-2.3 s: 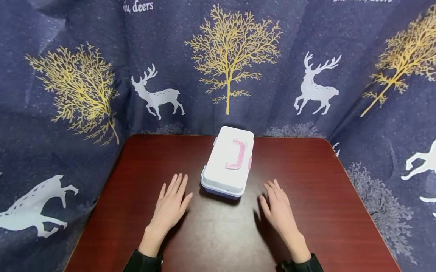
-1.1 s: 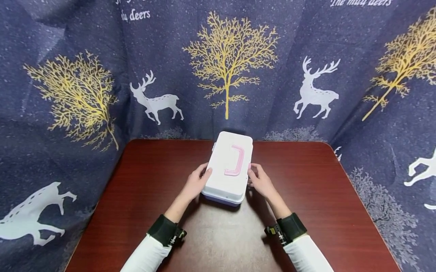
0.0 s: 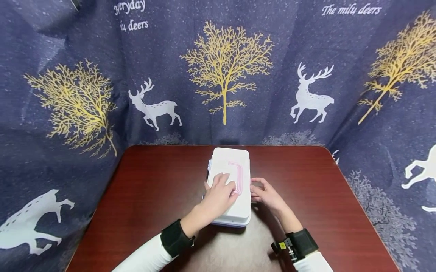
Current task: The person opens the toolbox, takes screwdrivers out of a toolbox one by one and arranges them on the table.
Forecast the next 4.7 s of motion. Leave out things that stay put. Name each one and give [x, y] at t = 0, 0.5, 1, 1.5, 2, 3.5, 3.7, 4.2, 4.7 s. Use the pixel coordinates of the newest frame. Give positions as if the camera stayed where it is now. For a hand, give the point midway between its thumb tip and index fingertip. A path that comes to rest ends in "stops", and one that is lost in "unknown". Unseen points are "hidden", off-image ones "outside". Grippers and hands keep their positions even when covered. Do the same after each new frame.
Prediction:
blue toolbox with white lid: [228, 187] [228, 187] [228, 187] [227, 187] [225, 185] [216, 185] [214, 185] [210, 184] [213, 186]
left hand: [234, 195] [247, 194] [244, 195] [239, 192] [230, 178] [182, 174] [176, 178] [167, 178] [170, 179]

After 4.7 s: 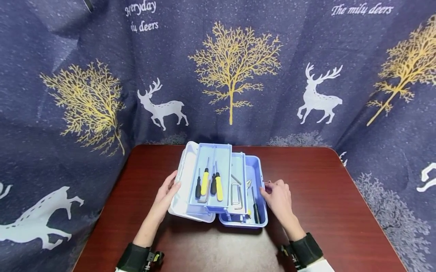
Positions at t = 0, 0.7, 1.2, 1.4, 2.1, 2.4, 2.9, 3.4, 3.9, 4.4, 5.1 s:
yellow-handled screwdriver: [205, 180] [205, 180] [205, 180] [205, 180] [205, 180] [205, 180] [205, 180] [172, 197] [173, 195] [189, 187] [253, 185]
left hand: [177, 179] [176, 187] [176, 195] [177, 196] [173, 189] [175, 190] stops
right hand: [262, 189] [262, 190] [262, 189] [263, 188] [255, 174] [214, 173] [185, 182] [183, 186] [181, 186] [196, 180] [255, 179]

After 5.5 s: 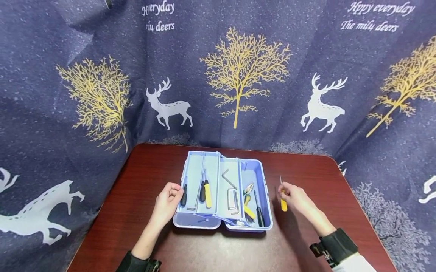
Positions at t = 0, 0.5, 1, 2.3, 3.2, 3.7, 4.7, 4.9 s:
yellow-handled screwdriver: [283, 197] [292, 204] stops
right hand: [279, 194] [291, 201] [291, 202] [279, 185] [203, 182] [183, 194] [184, 200] [184, 200]

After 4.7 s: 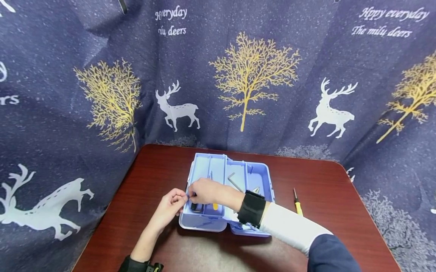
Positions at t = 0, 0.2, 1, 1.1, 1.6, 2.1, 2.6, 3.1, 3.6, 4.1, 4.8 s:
small black-handled screwdriver: [194, 201] [196, 201] [202, 194] [206, 191] [235, 188] [272, 188] [304, 188] [306, 201] [306, 207] stops
right hand: [190, 201] [190, 201] [196, 195] [200, 194] [229, 189] [268, 187] [301, 188] [306, 200] [305, 204] stops

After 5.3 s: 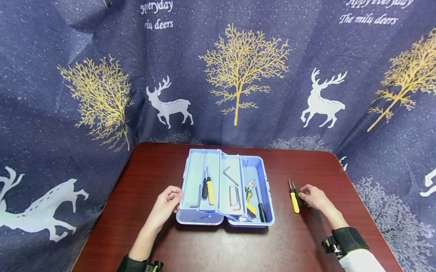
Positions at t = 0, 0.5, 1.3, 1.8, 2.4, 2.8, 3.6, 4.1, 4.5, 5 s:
yellow-handled screwdriver: [211, 188] [211, 188] [211, 188] [211, 188] [211, 188] [212, 188] [215, 182] [236, 183] [257, 183] [284, 182]
right hand: [301, 194] [289, 182] [240, 173] [214, 184] [209, 189] [208, 191] [210, 184] [230, 182] [251, 181] [282, 180]

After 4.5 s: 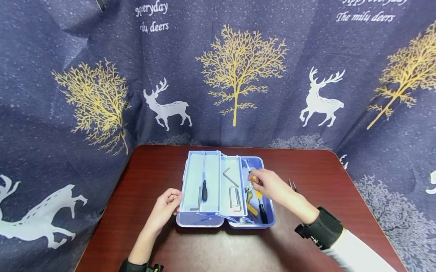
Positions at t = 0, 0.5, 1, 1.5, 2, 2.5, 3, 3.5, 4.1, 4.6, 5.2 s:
yellow-handled screwdriver: [256, 184] [284, 182] [300, 187] [304, 194] [302, 195] stops
right hand: [251, 182] [281, 180] [302, 185] [305, 191] [304, 192] [305, 192] [306, 193] [299, 185] [276, 174] [240, 175] [208, 189]

